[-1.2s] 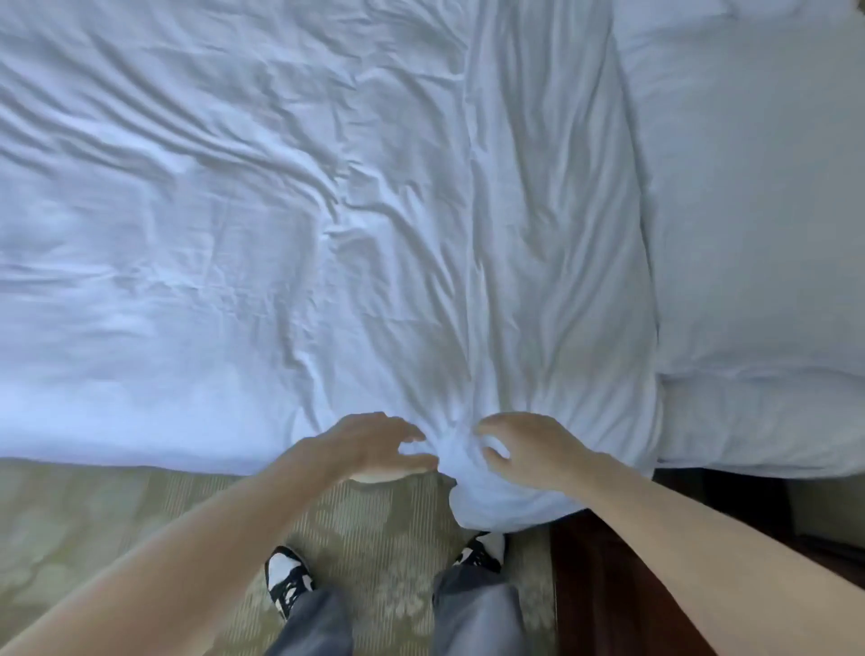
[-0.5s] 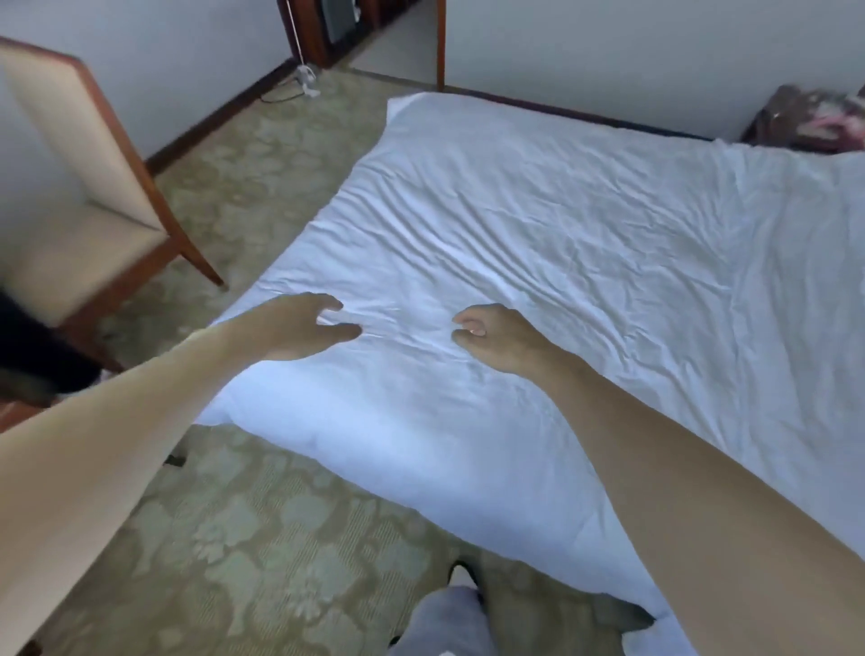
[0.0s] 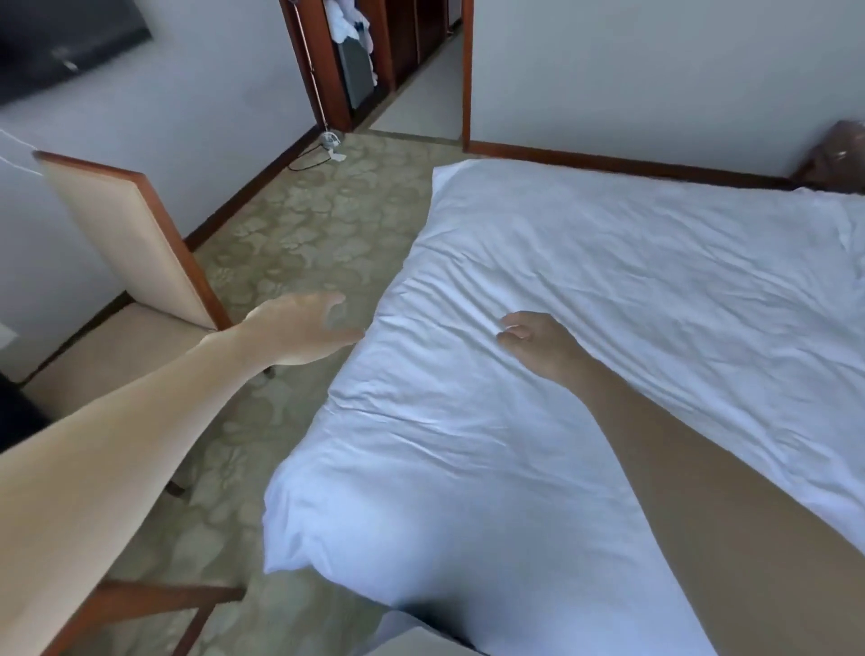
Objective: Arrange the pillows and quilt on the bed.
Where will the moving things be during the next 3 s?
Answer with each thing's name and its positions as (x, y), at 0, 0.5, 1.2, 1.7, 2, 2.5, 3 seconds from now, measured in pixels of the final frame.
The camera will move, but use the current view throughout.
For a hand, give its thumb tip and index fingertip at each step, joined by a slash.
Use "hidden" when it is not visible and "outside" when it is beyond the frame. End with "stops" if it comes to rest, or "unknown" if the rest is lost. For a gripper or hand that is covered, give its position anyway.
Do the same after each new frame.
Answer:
white quilt: (595, 365) (595, 365) (595, 365) (595, 365) (595, 365) (518, 164) (528, 168)
left hand: (367, 325)/(342, 290) (308, 244)/(309, 242) (325, 231)/(324, 241) (341, 195)/(338, 202) (393, 163)/(394, 168) (464, 162)/(457, 165) (473, 179)/(472, 182)
right hand: (500, 335)/(498, 322) (404, 315)/(419, 308) (397, 266)/(420, 262) (383, 216)/(390, 222) (445, 181)/(461, 181) (476, 159)/(485, 163) (489, 171)/(491, 184)

